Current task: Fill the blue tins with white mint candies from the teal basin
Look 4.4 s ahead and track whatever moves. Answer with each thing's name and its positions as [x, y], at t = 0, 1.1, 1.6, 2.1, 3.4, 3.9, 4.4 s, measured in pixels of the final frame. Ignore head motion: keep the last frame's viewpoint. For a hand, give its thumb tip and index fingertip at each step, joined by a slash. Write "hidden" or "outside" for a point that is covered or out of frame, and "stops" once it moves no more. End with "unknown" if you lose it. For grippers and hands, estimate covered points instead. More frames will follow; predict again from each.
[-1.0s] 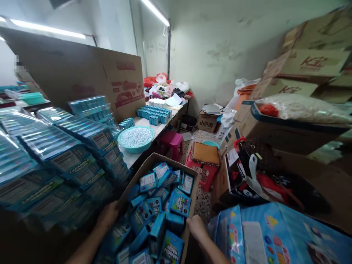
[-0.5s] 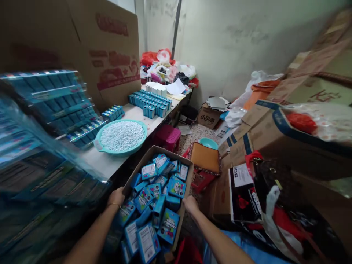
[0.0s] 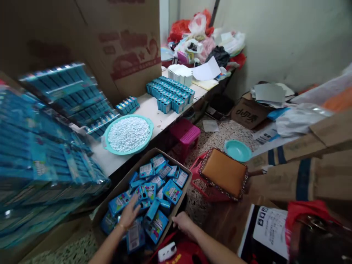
teal basin of white mints: [129, 134] [129, 134] [129, 134] [129, 134] [133, 137] [135, 139] [177, 134]
red stool with brown cushion: [221, 174] [226, 172] [227, 164] [229, 157] hidden hidden hidden
right hand: [172, 214]/[174, 223] [201, 173]/[199, 178] unknown

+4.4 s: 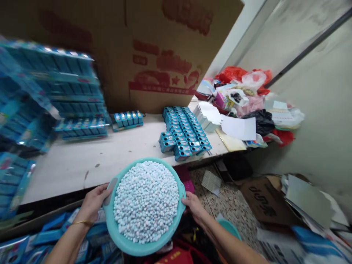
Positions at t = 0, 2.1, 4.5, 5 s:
teal basin of white mints: [146, 204] hidden [184, 182] [184, 182]
wrapped pack of blue tins: [128, 119] [132, 121] hidden [81, 114]
left hand: [116, 189]/[115, 185] [121, 121]/[122, 124] unknown
right hand: [181, 200]/[180, 198] [142, 118]/[142, 121] unknown

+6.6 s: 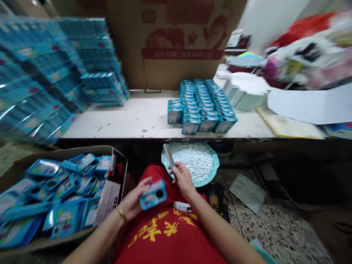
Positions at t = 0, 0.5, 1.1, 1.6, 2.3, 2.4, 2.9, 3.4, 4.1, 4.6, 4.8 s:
narrow metal scoop: [169, 157] [186, 159] [201, 160] [198, 152] [193, 146] [192, 146] [192, 144] [216, 158] [197, 149] [193, 147] [191, 146]
blue mint tin: [153, 195] [173, 188] [183, 153] [177, 149] [180, 149] [180, 148] [178, 147] stops
left hand: [149, 185]/[154, 181] [172, 193]/[173, 182] [186, 153]/[183, 151] [179, 155]/[177, 147] [183, 154]/[181, 147] [183, 154]/[180, 147] [181, 153]/[178, 146] stops

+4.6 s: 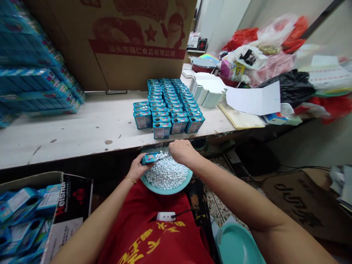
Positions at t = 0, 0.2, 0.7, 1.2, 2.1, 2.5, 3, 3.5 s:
narrow metal scoop: [166, 154] [164, 154] [182, 164] [172, 156] [177, 155] [175, 162] [170, 156] [164, 155]

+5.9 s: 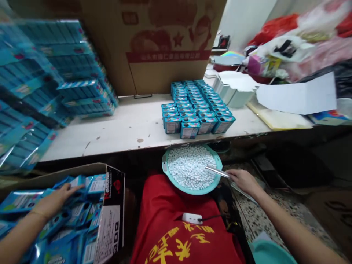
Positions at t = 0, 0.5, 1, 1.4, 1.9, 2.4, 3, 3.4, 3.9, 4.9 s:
narrow metal scoop: [217, 172] [209, 167] [215, 166] [216, 164] [199, 161] [200, 154] [200, 151] [216, 157] [201, 162] [196, 152]
blue mint tin: hidden hidden hidden [180, 201] [185, 163] [181, 157] [189, 156] [179, 157] [182, 157] [184, 156]
right hand: [228, 174]/[223, 174] [221, 170]/[215, 171] [227, 169]/[221, 169] [230, 167]/[224, 167] [205, 163]/[200, 161] [210, 155]/[205, 155] [208, 148]/[204, 147] [229, 157]/[224, 159] [206, 161]/[202, 160] [208, 147]/[204, 147]

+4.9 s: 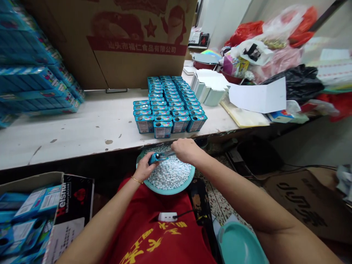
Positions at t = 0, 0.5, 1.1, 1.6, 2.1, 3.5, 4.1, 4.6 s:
narrow metal scoop: [167, 154] [178, 162] [174, 154] [169, 155] [185, 161] [169, 152] [177, 163] hidden
blue mint tin: [156, 158] [155, 160] [153, 160] [157, 158] [150, 159] [153, 158] [144, 131] [144, 131]
left hand: [158, 162]/[157, 154] [155, 158]/[153, 154] [152, 162]/[150, 155] [160, 163]/[159, 155] [150, 159]/[149, 154] [154, 163]/[153, 154] [135, 140]/[127, 130] [41, 231]/[28, 213]
right hand: [178, 149]/[175, 149] [184, 163]/[179, 161] [182, 155]/[178, 154] [181, 152]/[177, 152] [195, 161]/[189, 161] [183, 151]/[178, 153] [188, 163]/[183, 164] unknown

